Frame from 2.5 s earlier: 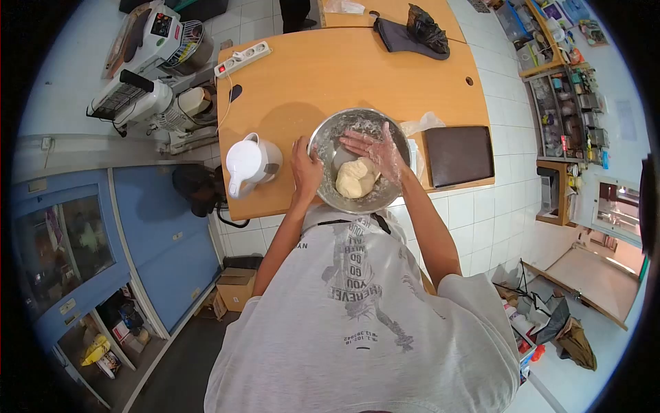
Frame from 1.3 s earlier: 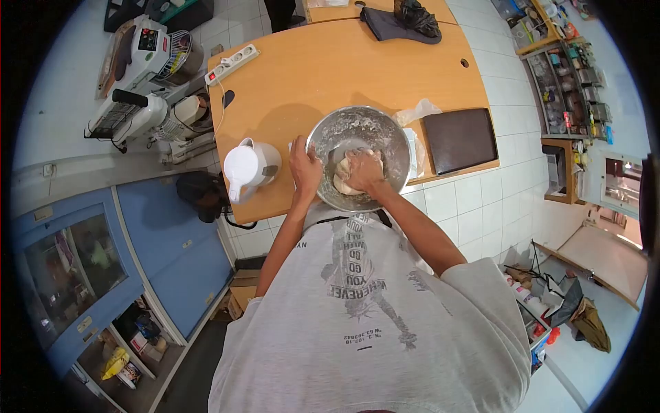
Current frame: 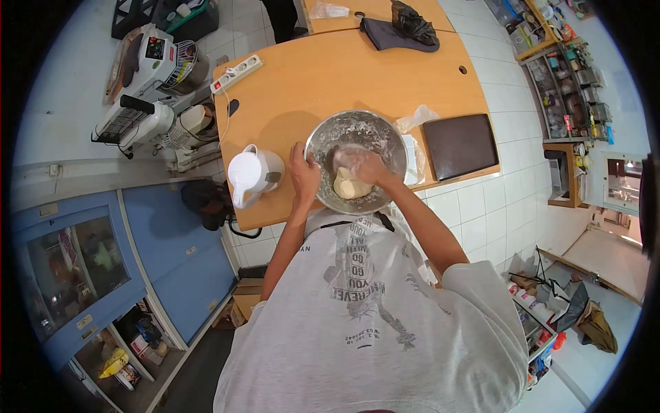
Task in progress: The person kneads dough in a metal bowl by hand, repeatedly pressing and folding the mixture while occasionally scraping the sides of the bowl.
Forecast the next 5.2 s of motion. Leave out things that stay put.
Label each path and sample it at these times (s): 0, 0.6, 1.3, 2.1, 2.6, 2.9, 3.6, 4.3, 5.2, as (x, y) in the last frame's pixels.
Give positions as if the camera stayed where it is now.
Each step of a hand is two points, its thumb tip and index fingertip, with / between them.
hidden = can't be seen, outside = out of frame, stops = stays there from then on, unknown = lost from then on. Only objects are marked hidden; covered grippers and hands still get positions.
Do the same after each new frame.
lump of pale dough: (352, 182) (353, 177) (351, 173) (345, 150) (359, 151) (360, 147) (360, 151) stops
left hand: (310, 150)/(307, 148) (311, 150)/(309, 147) (309, 147)/(306, 147) (307, 146)/(306, 133) (308, 147)/(307, 131) (309, 147)/(307, 132) (309, 143)/(308, 128) (310, 145)/(311, 130) (313, 150)/(311, 134)
right hand: (338, 164)/(333, 149) (334, 179)/(338, 163) (331, 185)/(334, 151) (340, 137)/(349, 125) (367, 163)/(373, 140) (365, 188)/(373, 167) (365, 191)/(363, 183) (356, 201)/(361, 187) (362, 204)/(368, 187)

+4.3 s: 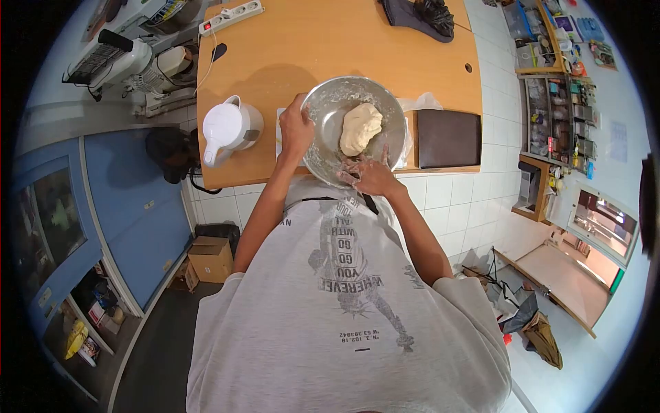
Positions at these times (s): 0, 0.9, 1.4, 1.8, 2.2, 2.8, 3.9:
metal mixing bowl: (354, 131) (354, 132) (356, 131) (356, 133) (356, 133) (357, 134) (348, 119)
right hand: (341, 176)/(347, 161) (348, 180)/(355, 163) (360, 174)/(367, 160) (345, 179)/(347, 166) (390, 168)/(392, 153) (389, 160)/(389, 147) (386, 153)/(382, 138)

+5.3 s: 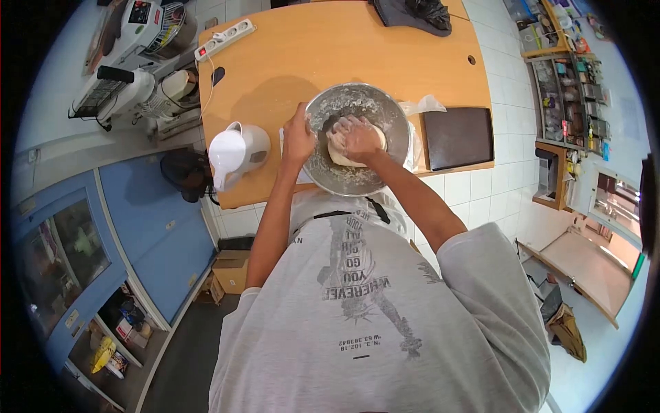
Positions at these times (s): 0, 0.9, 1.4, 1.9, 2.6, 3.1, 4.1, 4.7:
lump of pale dough: (355, 144) (350, 144) (347, 157) (341, 155) (344, 148) (343, 157) (345, 153) (342, 161)
left hand: (305, 121)/(309, 101) (308, 122)/(310, 105) (310, 117)/(310, 106) (309, 124)/(312, 107) (309, 120)/(312, 101) (306, 130)/(304, 117) (305, 134)/(305, 125) (306, 135)/(303, 126)
right hand: (331, 141)/(336, 132) (349, 118)/(342, 117) (341, 138)/(341, 123) (332, 173)/(346, 127) (345, 155)/(359, 121) (346, 162)/(337, 125) (315, 137)/(318, 124) (334, 157)/(335, 138)

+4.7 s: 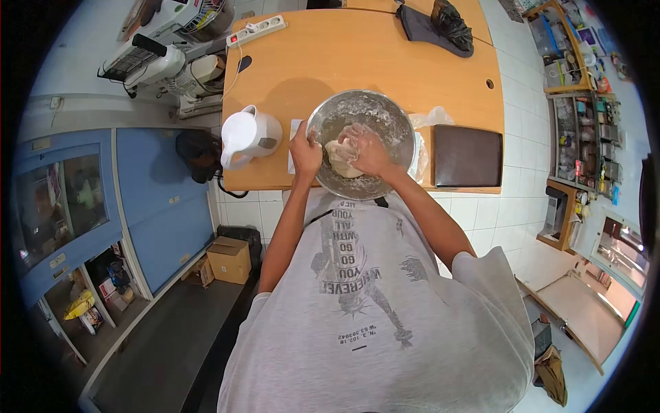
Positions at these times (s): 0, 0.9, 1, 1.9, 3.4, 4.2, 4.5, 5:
lump of pale dough: (344, 157) (343, 154) (343, 155) (354, 162) (338, 152) (361, 162) (354, 162) (358, 158)
right hand: (337, 151)/(341, 134) (330, 161)/(328, 141) (329, 155)/(328, 136) (351, 174)/(343, 146) (327, 161)/(323, 137) (364, 156)/(367, 97) (349, 163)/(327, 134) (352, 167)/(332, 147)

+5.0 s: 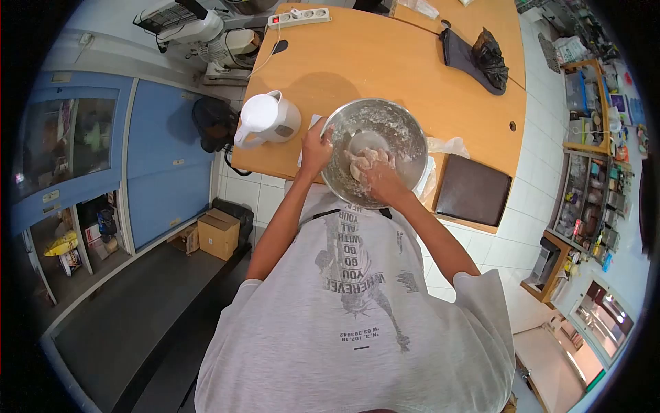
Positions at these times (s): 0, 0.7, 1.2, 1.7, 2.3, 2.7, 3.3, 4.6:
left hand: (332, 123)/(334, 118) (332, 143)/(329, 128) (338, 124)/(341, 110) (339, 126)/(340, 112) (339, 126)/(340, 114) (337, 126)/(340, 113) (340, 122)/(343, 112) (344, 117)/(343, 109)
right hand: (361, 176)/(347, 151) (368, 155)/(360, 131) (379, 145)/(374, 127) (366, 152)/(367, 138) (342, 158)/(350, 145) (345, 145)/(349, 133) (371, 146)/(375, 139) (368, 162)/(366, 150)

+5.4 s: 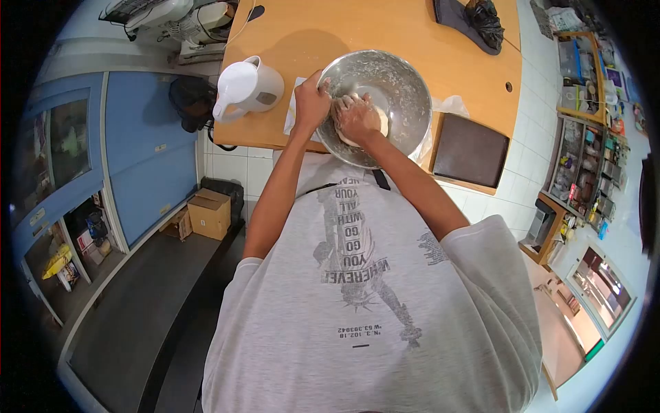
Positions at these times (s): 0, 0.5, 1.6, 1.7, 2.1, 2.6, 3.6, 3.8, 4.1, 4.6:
lump of pale dough: (362, 123) (372, 115) (366, 117) (370, 117) (371, 104) (362, 115) (364, 120) (350, 103) (339, 113) (357, 121)
left hand: (329, 79)/(330, 70) (329, 74)/(329, 67) (331, 74)/(332, 68) (330, 73)/(332, 68) (325, 70)/(323, 64) (325, 75)/(326, 69) (325, 72)/(323, 64) (324, 72)/(323, 64) (324, 73)/(323, 64) (321, 72)/(317, 64)
right hand: (335, 109)/(339, 105) (370, 95)/(371, 86) (352, 109)/(355, 94) (363, 101)/(369, 89) (380, 81)/(377, 75) (339, 109)/(337, 96) (359, 112)/(362, 91) (347, 100)/(351, 82) (329, 109)/(342, 85) (372, 129)/(370, 103)

